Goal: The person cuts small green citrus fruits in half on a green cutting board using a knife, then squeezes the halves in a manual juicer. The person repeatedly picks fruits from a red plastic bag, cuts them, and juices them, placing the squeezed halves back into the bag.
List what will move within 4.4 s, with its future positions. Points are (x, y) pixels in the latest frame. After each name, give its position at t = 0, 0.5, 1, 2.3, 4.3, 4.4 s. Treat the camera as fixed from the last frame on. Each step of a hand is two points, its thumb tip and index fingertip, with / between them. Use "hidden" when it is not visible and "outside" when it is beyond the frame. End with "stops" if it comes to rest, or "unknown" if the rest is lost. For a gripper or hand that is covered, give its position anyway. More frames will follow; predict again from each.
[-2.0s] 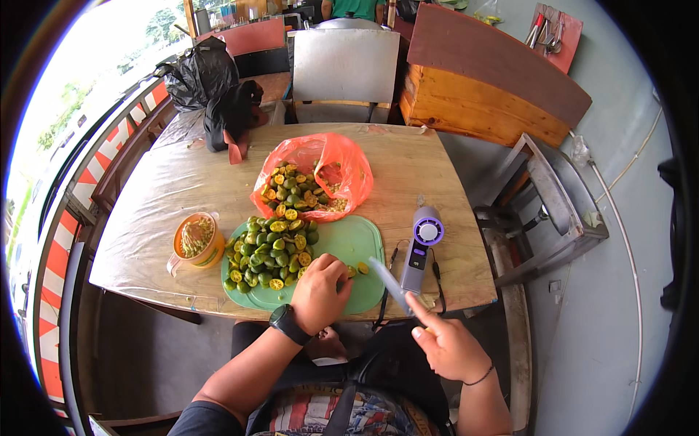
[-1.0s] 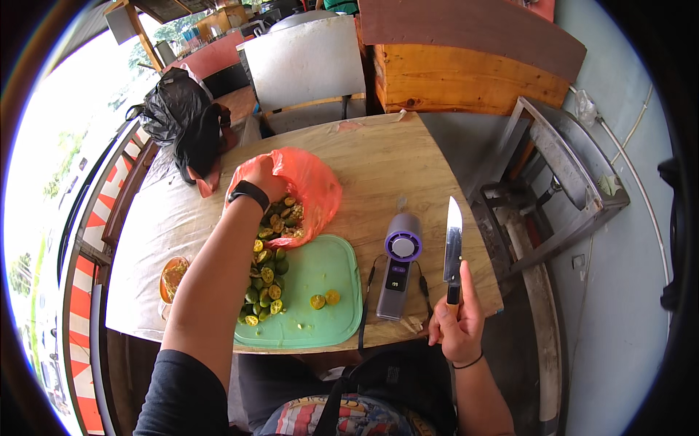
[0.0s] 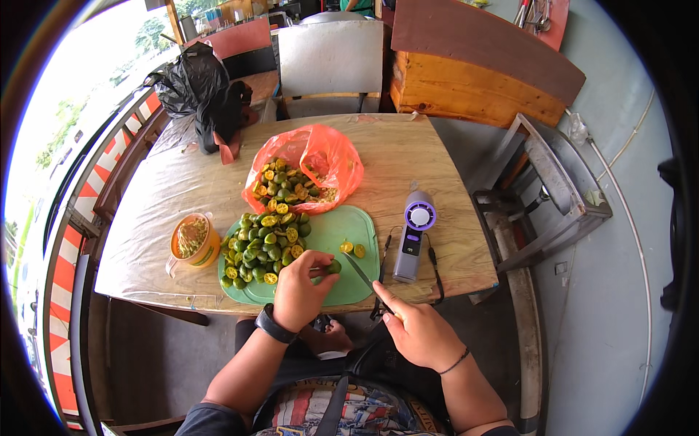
kitchen knife: (367, 281) (356, 281) (335, 255) (469, 225) stops
red plastic bag: (304, 170) (304, 170) (304, 170) (304, 170) (292, 181) (292, 181)
left hand: (335, 277)/(328, 260) (336, 278)/(333, 264) (336, 275)/(332, 265) (291, 228)/(301, 217) (246, 188)/(251, 179) (246, 189)/(251, 179)
right hand: (388, 319)/(377, 281) (376, 321)/(367, 281) (353, 297)/(347, 259) (467, 247)/(473, 220) stops

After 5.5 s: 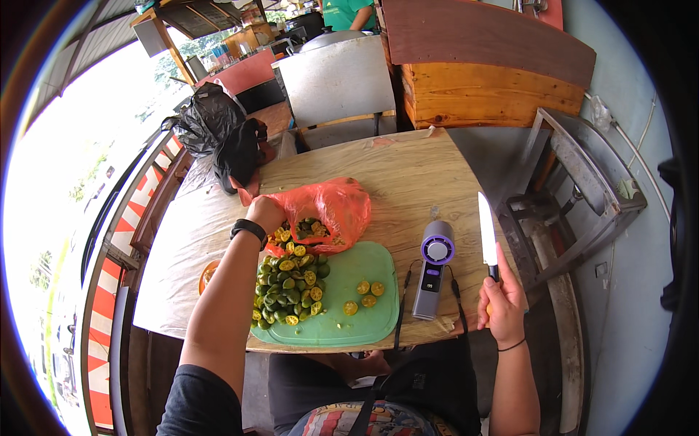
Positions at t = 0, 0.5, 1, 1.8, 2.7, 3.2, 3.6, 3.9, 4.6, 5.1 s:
left hand: (283, 210)/(277, 213) (280, 212)/(278, 211) (290, 220)/(283, 219) (288, 212)/(284, 208) (276, 219)/(273, 211) (386, 240)/(379, 233) (382, 247)/(381, 232) (371, 247)/(365, 232) (427, 435)/(409, 406) (274, 235)/(272, 239)

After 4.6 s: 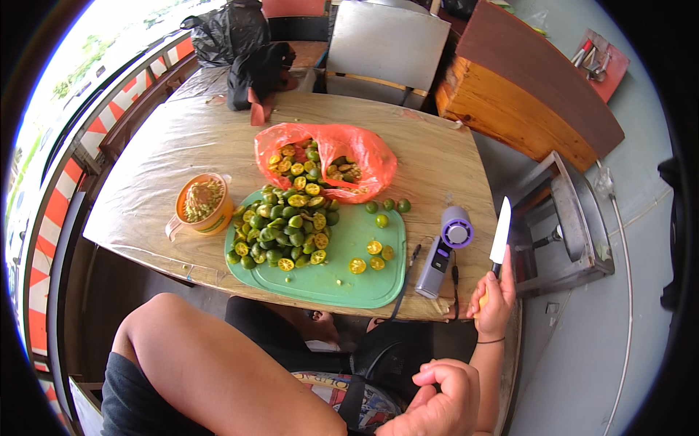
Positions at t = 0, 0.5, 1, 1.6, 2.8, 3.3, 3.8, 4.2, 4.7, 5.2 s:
small green citrus fruit: hidden hidden hidden (296, 155) (368, 229) stops
left hand: (446, 411)/(432, 381) (282, 165)/(276, 168) (281, 162)/(300, 158) (294, 166)/(299, 150) (279, 178)/(284, 177) (285, 171)/(290, 165) (289, 166)/(296, 166) (289, 177)/(300, 174) (348, 233)/(356, 217) (284, 168)/(286, 162)

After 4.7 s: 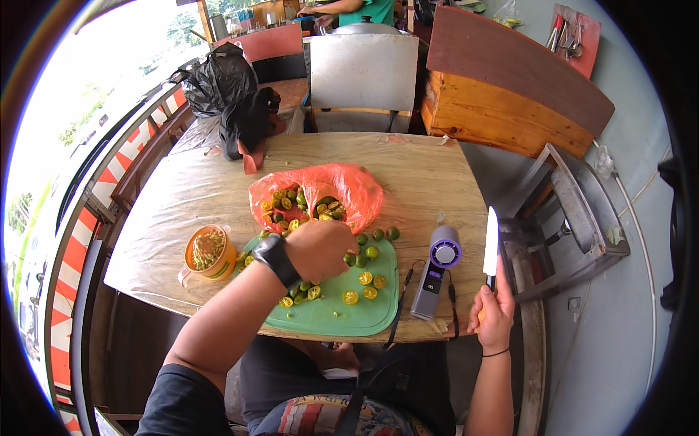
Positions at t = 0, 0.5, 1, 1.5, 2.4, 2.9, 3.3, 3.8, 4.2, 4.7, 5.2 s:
kitchen knife: (490, 264) (490, 264) (490, 265) (490, 264) (489, 265) (489, 264) (488, 264) (443, 226) outside (528, 265) (523, 268)
left hand: (342, 267)/(349, 250) (279, 212)/(281, 205) (284, 216)/(288, 204) (273, 198)/(287, 190) (272, 187)/(277, 181) (277, 184)/(274, 180) (276, 194)/(272, 193) (351, 269)/(351, 254) (357, 276)/(356, 255) (277, 219)/(284, 214) (297, 187)/(299, 186)

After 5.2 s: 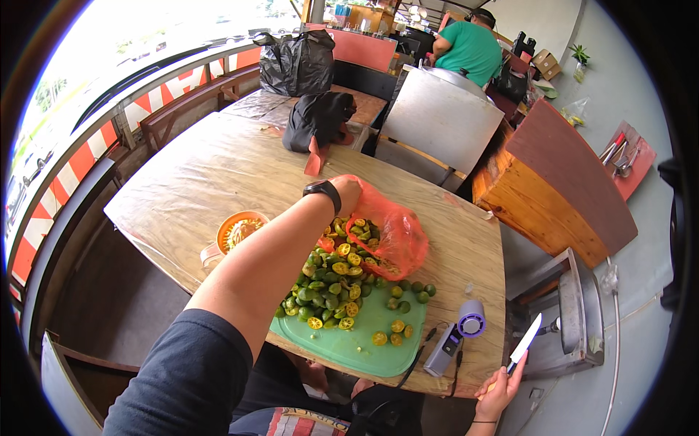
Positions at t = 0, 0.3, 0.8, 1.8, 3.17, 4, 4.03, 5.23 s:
left hand: (348, 207)/(348, 206) (347, 213)/(346, 210) (374, 202)/(370, 201) (348, 205)/(343, 203) (411, 320)/(428, 307) (335, 222)/(336, 220) (336, 219)/(340, 216) (382, 220)/(375, 216)

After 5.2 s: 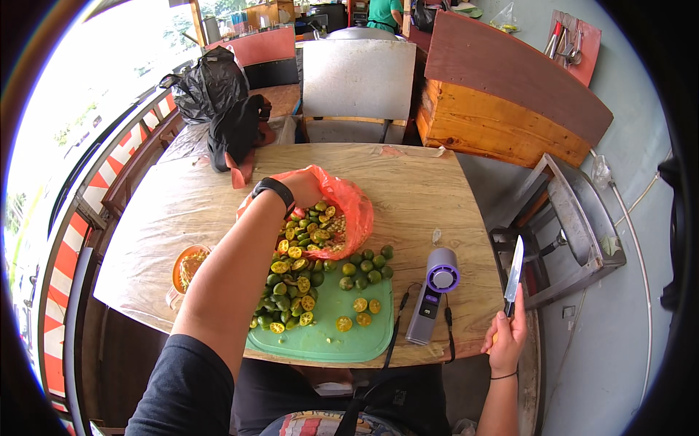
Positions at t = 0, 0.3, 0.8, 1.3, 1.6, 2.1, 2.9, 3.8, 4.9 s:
left hand: (325, 200)/(319, 199) (320, 208)/(312, 207) (301, 202)/(301, 198) (299, 221)/(297, 220) (350, 289)/(348, 280) (324, 265)/(331, 261) (304, 186)/(296, 181) (260, 218)/(275, 216) (287, 228)/(277, 227)

